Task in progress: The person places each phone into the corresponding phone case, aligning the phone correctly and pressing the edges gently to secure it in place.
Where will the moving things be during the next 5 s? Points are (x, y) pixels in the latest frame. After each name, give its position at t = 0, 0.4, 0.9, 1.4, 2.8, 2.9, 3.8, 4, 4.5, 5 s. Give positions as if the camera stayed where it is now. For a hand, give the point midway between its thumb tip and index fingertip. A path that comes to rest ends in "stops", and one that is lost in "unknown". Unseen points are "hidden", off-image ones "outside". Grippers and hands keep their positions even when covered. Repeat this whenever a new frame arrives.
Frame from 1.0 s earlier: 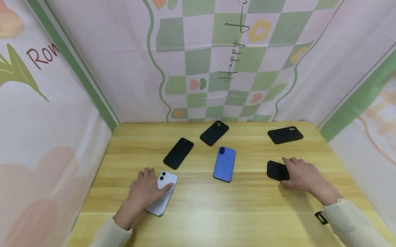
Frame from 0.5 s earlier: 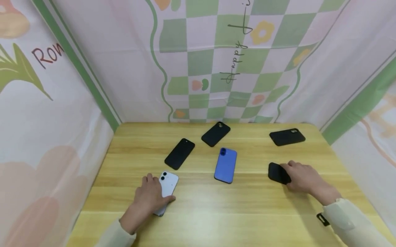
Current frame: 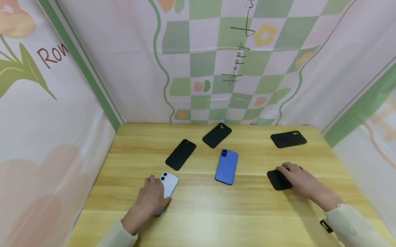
white phone: (163, 193) (163, 193) (163, 190) (164, 187) (160, 186) (159, 186) (170, 174) (175, 172) (189, 170) (198, 170)
black phone case: (285, 178) (286, 178) (285, 179) (285, 178) (285, 172) (286, 170) (265, 151) (256, 148) (236, 145) (217, 151)
left hand: (172, 192) (171, 192) (171, 190) (172, 186) (168, 180) (168, 180) (178, 165) (184, 162) (197, 158) (201, 152)
right hand: (294, 177) (295, 174) (302, 180) (297, 177) (295, 172) (295, 171) (271, 151) (263, 145) (244, 144) (225, 152)

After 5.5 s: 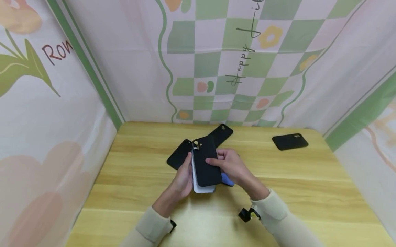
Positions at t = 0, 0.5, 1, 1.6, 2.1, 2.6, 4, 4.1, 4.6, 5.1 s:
white phone: (200, 172) (205, 171) (206, 171) (206, 172) (211, 177) (211, 178) hidden hidden hidden hidden
black phone case: (206, 161) (205, 164) (205, 166) (206, 169) (211, 175) stops
left hand: (204, 151) (211, 155) (211, 155) (214, 158) (221, 164) (221, 166) (219, 166) stops
right hand: (213, 160) (213, 162) (213, 163) (224, 149) (219, 152) (220, 153) (224, 156) stops

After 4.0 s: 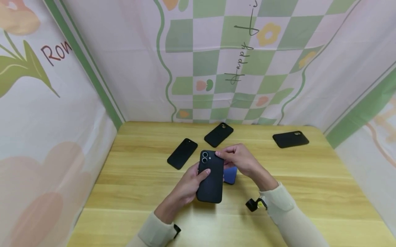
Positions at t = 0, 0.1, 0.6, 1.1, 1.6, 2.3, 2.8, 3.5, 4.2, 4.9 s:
black phone case: (210, 176) (210, 176) (210, 176) (209, 175) (208, 169) (205, 164) (207, 167) (204, 162) (202, 158) (206, 162)
left hand: (219, 165) (219, 165) (220, 166) (217, 166) (214, 161) (211, 157) (210, 160) (207, 156) (204, 153) (208, 157)
right hand: (224, 155) (224, 155) (224, 155) (225, 154) (224, 153) (221, 159) (222, 162) (219, 165) (218, 167) (223, 173)

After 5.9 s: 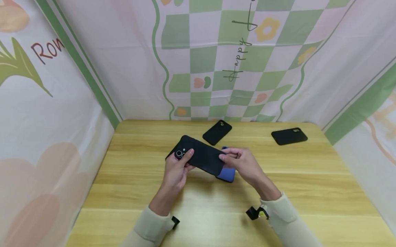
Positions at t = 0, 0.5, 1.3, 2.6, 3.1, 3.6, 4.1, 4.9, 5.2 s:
left hand: (200, 147) (201, 150) (204, 156) (198, 151) (195, 150) (195, 149) (196, 149) (198, 149) (199, 150)
right hand: (227, 156) (229, 155) (230, 155) (224, 162) (222, 165) (222, 165) (222, 167) (223, 164) (220, 163)

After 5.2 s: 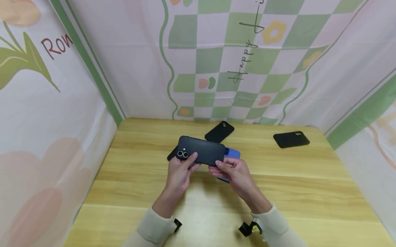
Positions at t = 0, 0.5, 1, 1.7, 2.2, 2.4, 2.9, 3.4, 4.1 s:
black phone case: (200, 151) (200, 156) (201, 171) (195, 183) (195, 191) (194, 193) (192, 196) stops
left hand: (202, 150) (202, 154) (204, 167) (200, 174) (200, 181) (200, 184) (198, 188) (195, 188) (195, 185)
right hand: (223, 163) (226, 162) (217, 167) (210, 183) (211, 192) (210, 194) (209, 197) stops

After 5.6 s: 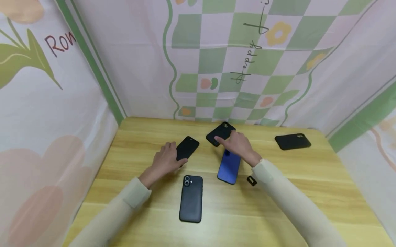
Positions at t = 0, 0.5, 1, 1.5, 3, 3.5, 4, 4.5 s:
black phone case: (221, 134) (219, 134) (220, 134) (221, 135) (237, 134) (237, 143) (236, 154) (230, 162)
left hand: (189, 151) (193, 149) (194, 153) (194, 156) (193, 152) (194, 151) (193, 145) (195, 144)
right hand: (231, 142) (234, 134) (230, 135) (231, 135) (244, 136) (245, 146) (242, 153) (237, 158)

